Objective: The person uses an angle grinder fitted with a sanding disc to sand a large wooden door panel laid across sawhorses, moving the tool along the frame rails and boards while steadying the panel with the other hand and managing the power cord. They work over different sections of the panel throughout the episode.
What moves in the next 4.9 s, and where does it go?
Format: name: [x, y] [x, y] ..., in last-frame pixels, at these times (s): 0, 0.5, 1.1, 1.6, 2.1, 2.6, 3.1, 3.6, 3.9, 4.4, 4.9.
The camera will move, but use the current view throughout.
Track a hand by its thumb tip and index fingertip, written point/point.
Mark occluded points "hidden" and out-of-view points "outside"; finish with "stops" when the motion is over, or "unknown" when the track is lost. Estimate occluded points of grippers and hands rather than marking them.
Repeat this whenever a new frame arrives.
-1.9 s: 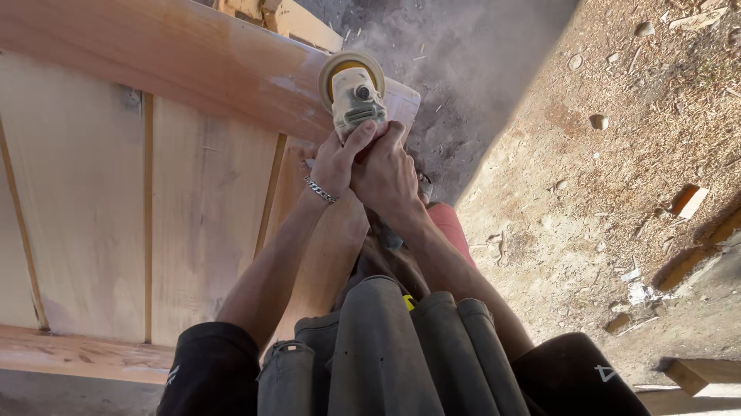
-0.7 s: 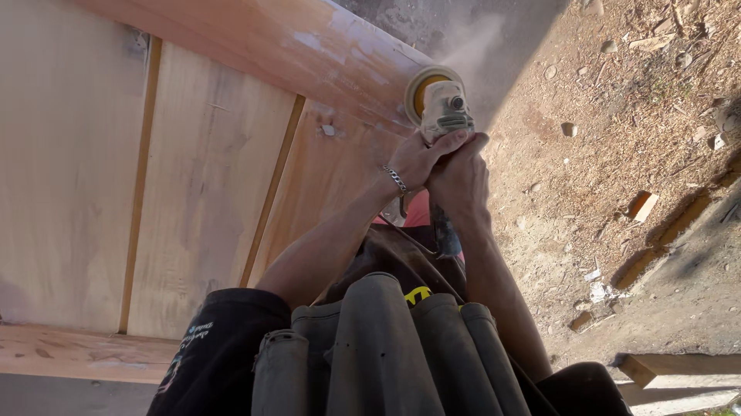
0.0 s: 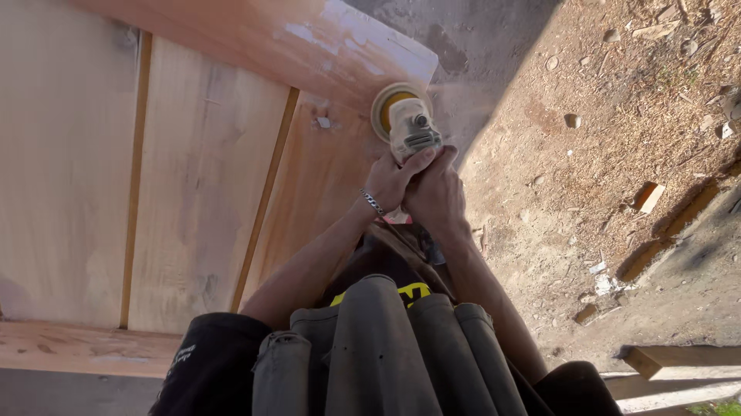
angle grinder with sanding disc: [416, 136] [356, 82] [357, 145] [387, 152] [341, 123] [356, 172] [390, 171] [394, 154] [364, 124] [425, 69] [398, 73]
left hand: [426, 151]/[428, 150] [368, 96]/[376, 95] [377, 161]/[384, 153] [398, 165]/[398, 155] [363, 140]/[378, 131] [381, 182]/[387, 172] [413, 182]/[418, 169] [414, 164]/[420, 151] [383, 131]/[395, 116] [435, 86]/[434, 85] [412, 75]/[421, 79]
right hand: [398, 170]/[435, 157] [344, 122]/[384, 103] [366, 177]/[396, 159] [373, 179]/[411, 158] [354, 155]/[381, 131] [371, 194]/[390, 166] [404, 185]/[420, 163] [409, 170]/[427, 147] [384, 139]/[402, 114] [416, 106]/[450, 79] [392, 106]/[429, 87]

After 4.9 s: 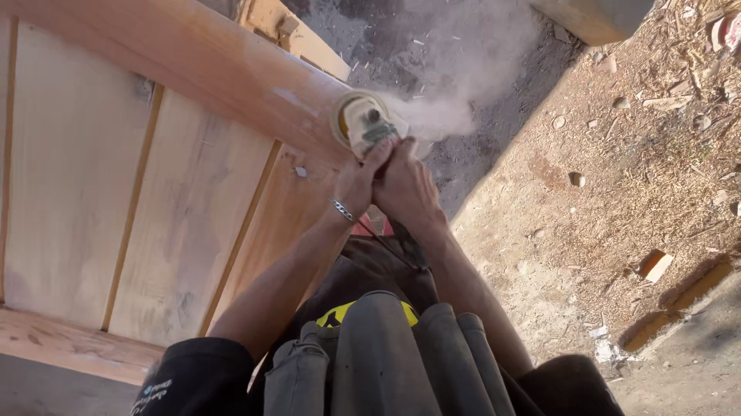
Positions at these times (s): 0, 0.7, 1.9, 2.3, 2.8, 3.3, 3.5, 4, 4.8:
angle grinder with sanding disc: [375, 134] [371, 122] [474, 125] [369, 47] [495, 125] [379, 47] [458, 111] [415, 73] [533, 222]
black power cord: [376, 237] [373, 248] [377, 210] [460, 165] [430, 212] [442, 203] [463, 235] [428, 234] [454, 258]
left hand: [385, 139]/[399, 139] [381, 127]/[391, 135] [467, 125]/[453, 142] [478, 158]/[464, 161] [517, 204]/[504, 212] [454, 217]/[445, 197] [463, 245]/[463, 231] [439, 247]/[437, 226] [441, 244]/[439, 230]
right hand: [366, 162]/[403, 148] [357, 155]/[395, 144] [460, 142]/[461, 121] [343, 48]/[345, 53] [466, 124]/[463, 122] [358, 53]/[354, 39] [437, 110]/[425, 90] [398, 75]/[391, 53] [519, 200]/[521, 186]

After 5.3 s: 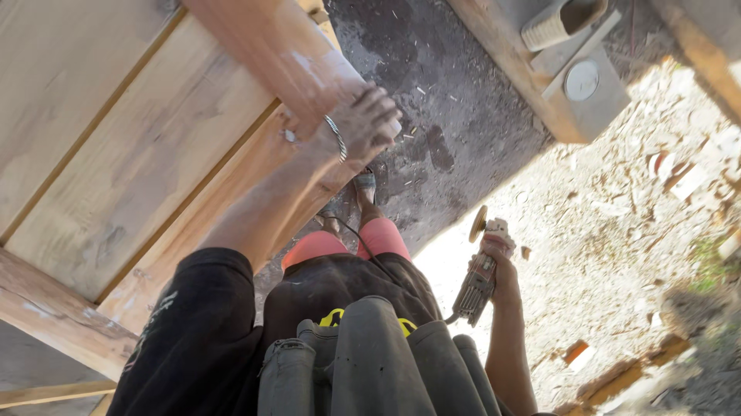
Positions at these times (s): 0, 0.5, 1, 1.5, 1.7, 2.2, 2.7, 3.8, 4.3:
angle grinder with sanding disc: [486, 263] [488, 241] [442, 122] [440, 89] [492, 159] [465, 258] [379, 221] [202, 305] [39, 214]
black power cord: [368, 250] [371, 238] [393, 230] [430, 195] [460, 246] [493, 336] [401, 303] [156, 303] [81, 311]
left hand: [391, 141]/[394, 105] [387, 134]/[379, 116] [345, 185]/[329, 144] [268, 255]/[225, 230] [223, 279]/[186, 262] [153, 311]/[120, 322] [144, 334]/[127, 343] [24, 357]/[29, 348] outside
right hand: [487, 245]/[481, 247] [489, 222]/[483, 224] [433, 103]/[423, 109] [418, 82]/[408, 78] [467, 156]/[456, 148] [445, 258]/[443, 242] [361, 234]/[376, 207] [182, 314]/[220, 293] [10, 214]/[48, 187]

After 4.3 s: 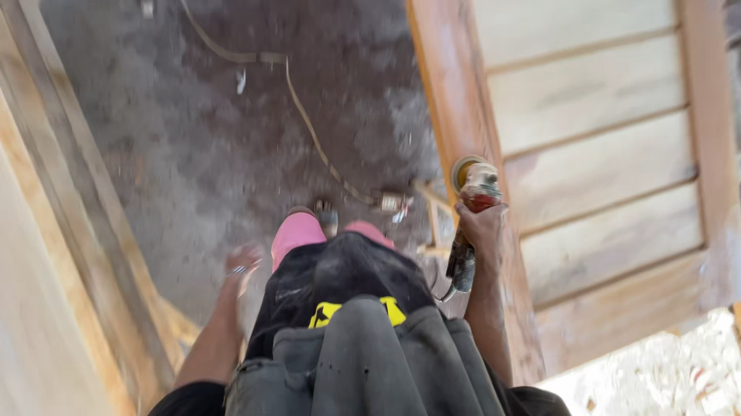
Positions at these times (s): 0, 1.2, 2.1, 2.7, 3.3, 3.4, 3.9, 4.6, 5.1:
angle grinder with sanding disc: [476, 213] [543, 181] [684, 126] [653, 157] [677, 103] [681, 106] [683, 39] [692, 46] [692, 78]
black power cord: [438, 296] [444, 204] [560, 180] [538, 180] [549, 138] [544, 135] [556, 80] [551, 83] [547, 118]
left hand: [266, 238]/[265, 240] outside outside outside outside outside outside outside outside
right hand: [459, 202]/[499, 201] [536, 163]/[551, 188] [673, 113]/[690, 129] [645, 143]/[670, 164] [666, 83]/[687, 98] [672, 85]/[687, 102] [666, 22]/[698, 46] [688, 27]/[704, 39] [676, 65]/[709, 80]

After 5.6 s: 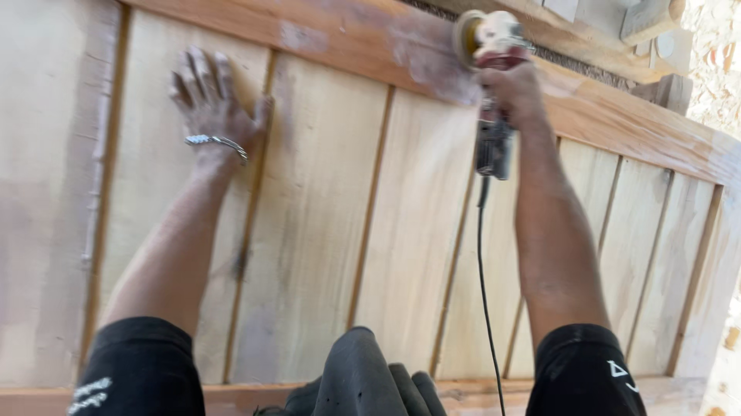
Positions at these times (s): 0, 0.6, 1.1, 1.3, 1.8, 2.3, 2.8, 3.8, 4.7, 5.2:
angle grinder with sanding disc: [497, 77] [483, 63] [494, 93] [396, 66] [484, 88] [508, 121] [417, 86] [407, 105] [416, 94] [530, 121]
black power cord: [483, 291] [459, 295] [447, 304] [411, 306] [468, 321] [441, 321] [445, 337] [441, 345] [435, 326] [484, 330]
right hand: [473, 74]/[486, 53] [455, 63]/[503, 31] [474, 86]/[479, 71] [371, 62]/[394, 52] [459, 92]/[507, 67] [487, 115]/[504, 100] [398, 103]/[447, 65] [387, 122]/[430, 85] [386, 95]/[423, 64] [511, 131]/[555, 102]

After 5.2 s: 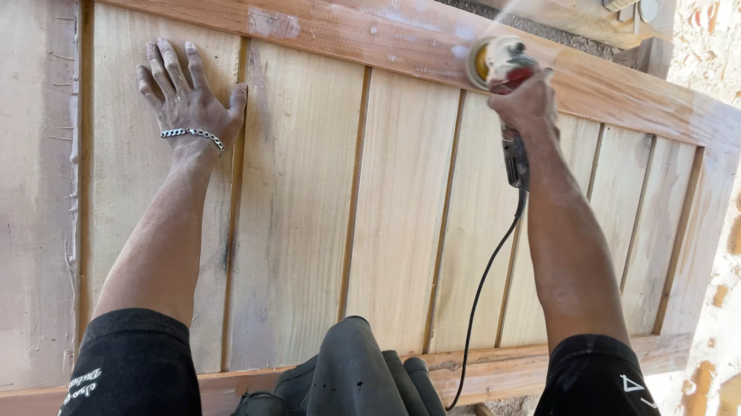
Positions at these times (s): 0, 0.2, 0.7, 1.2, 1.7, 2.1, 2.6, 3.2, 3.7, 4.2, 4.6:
angle grinder with sanding disc: [509, 92] [518, 94] [448, 63] [465, 50] [423, 32] [530, 75] [447, 47] outside [352, 14] outside outside
black power cord: [475, 303] [452, 289] [451, 294] [449, 277] [440, 280] [479, 285] [428, 265] [208, 249] [339, 272] [238, 265] [233, 279]
left hand: [245, 80]/[183, 26] [247, 78]/[180, 22] [247, 81]/[183, 26] [248, 78]/[183, 23] [251, 80]/[189, 25] [246, 78]/[184, 24] [262, 75]/[190, 17] outside outside outside outside
right hand: [491, 104]/[533, 71] [491, 78]/[531, 50] [418, 62]/[449, 30] [441, 41]/[473, 20] [392, 36]/[422, 9] [505, 80]/[542, 42] [419, 51]/[461, 27] outside [324, 28]/outside outside outside

